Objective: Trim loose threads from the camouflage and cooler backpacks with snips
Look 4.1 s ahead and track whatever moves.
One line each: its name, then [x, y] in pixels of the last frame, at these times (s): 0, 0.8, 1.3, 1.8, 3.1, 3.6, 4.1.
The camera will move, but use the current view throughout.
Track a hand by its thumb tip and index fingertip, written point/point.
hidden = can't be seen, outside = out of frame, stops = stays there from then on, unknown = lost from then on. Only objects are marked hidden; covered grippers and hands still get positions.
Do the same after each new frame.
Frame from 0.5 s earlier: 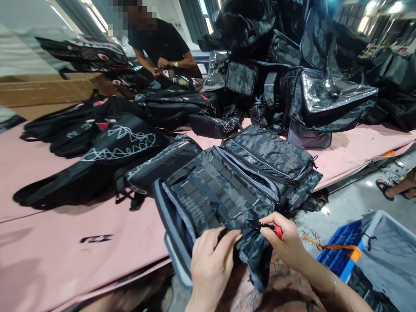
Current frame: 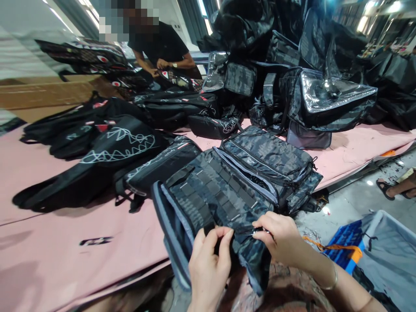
camouflage backpack: [234, 195] [234, 194] [228, 194] [231, 197] [241, 195] [234, 203] [227, 200]
red-handled thread snips: [259, 230] [237, 224] [229, 233] [266, 220] hidden [266, 220] [252, 204]
left hand: [228, 235]/[231, 236] [214, 237]/[215, 235] [219, 246]/[223, 247] [229, 244]/[235, 233] [200, 165]/[200, 167] [107, 206]/[79, 191] unknown
right hand: [255, 232]/[254, 232] [228, 237]/[228, 219] [225, 232]/[223, 237] [253, 219]/[261, 230] unknown

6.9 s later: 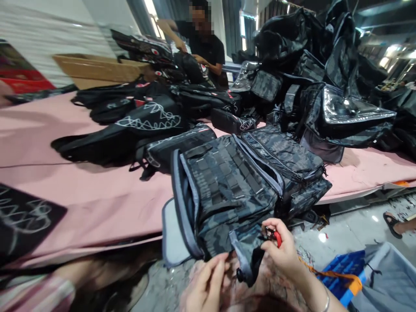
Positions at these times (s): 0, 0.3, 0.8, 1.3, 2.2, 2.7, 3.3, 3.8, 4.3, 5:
camouflage backpack: [246, 191] [248, 192] [246, 193] [246, 193] [246, 194] [244, 195] [318, 175] [331, 188] [327, 194] [325, 193]
red-handled thread snips: [274, 235] [243, 251] [249, 238] [242, 238] [248, 239] [258, 244] [352, 208] [392, 232] [329, 188] [318, 173]
left hand: [224, 264]/[226, 261] [225, 257]/[219, 245] [220, 248]/[223, 248] [222, 246]/[223, 247] [203, 277]/[210, 288] unknown
right hand: [262, 241]/[263, 227] [242, 255]/[240, 243] [253, 239]/[246, 232] [244, 238]/[241, 233] [246, 246]/[243, 240] [258, 247]/[246, 240] [333, 200]/[334, 196] [367, 230]/[376, 211] [339, 189]/[330, 180] [329, 176]/[327, 176]

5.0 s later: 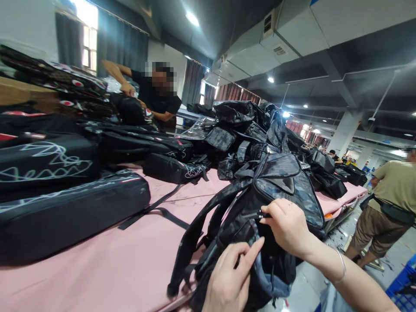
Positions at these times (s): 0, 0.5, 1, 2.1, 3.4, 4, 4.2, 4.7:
camouflage backpack: [263, 230] [260, 228] [261, 230] [250, 230] [268, 224] [271, 223] [271, 223] [274, 220]
red-handled thread snips: [257, 215] [257, 208] [272, 205] [282, 161] hidden [295, 243] [294, 241] [289, 243]
left hand: [242, 264]/[263, 241] [214, 236]/[225, 233] [210, 227]/[213, 221] unknown
right hand: [264, 215]/[264, 216] [260, 209]/[261, 205] [273, 207]/[272, 201] [287, 161]/[282, 159] unknown

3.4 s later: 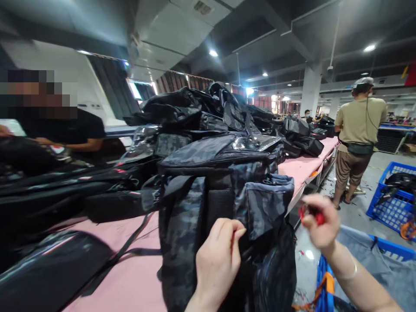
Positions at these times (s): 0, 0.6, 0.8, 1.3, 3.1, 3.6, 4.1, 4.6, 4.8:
camouflage backpack: [226, 230] [232, 226] [231, 226] [230, 224] outside outside outside outside outside
red-handled thread snips: hidden [266, 232] [264, 231] [263, 232] [240, 271] [220, 287] [189, 311] hidden hidden
left hand: [240, 230]/[242, 235] [237, 225]/[238, 229] [237, 224]/[238, 229] [231, 229]/[237, 239] outside unknown

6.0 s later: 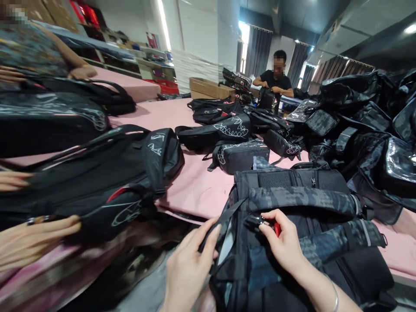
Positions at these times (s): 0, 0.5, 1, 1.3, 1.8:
red-handled thread snips: [263, 224] [259, 233] [259, 229] [264, 228] [263, 228]
left hand: [220, 232]/[219, 223] [235, 232]/[238, 238] [239, 234]/[241, 243] [228, 232]/[231, 237] [221, 254]/[216, 247]
right hand: [262, 226]/[262, 221] [259, 235]/[256, 231] [261, 232]/[257, 231] [263, 229]/[260, 228] [261, 230]/[259, 225]

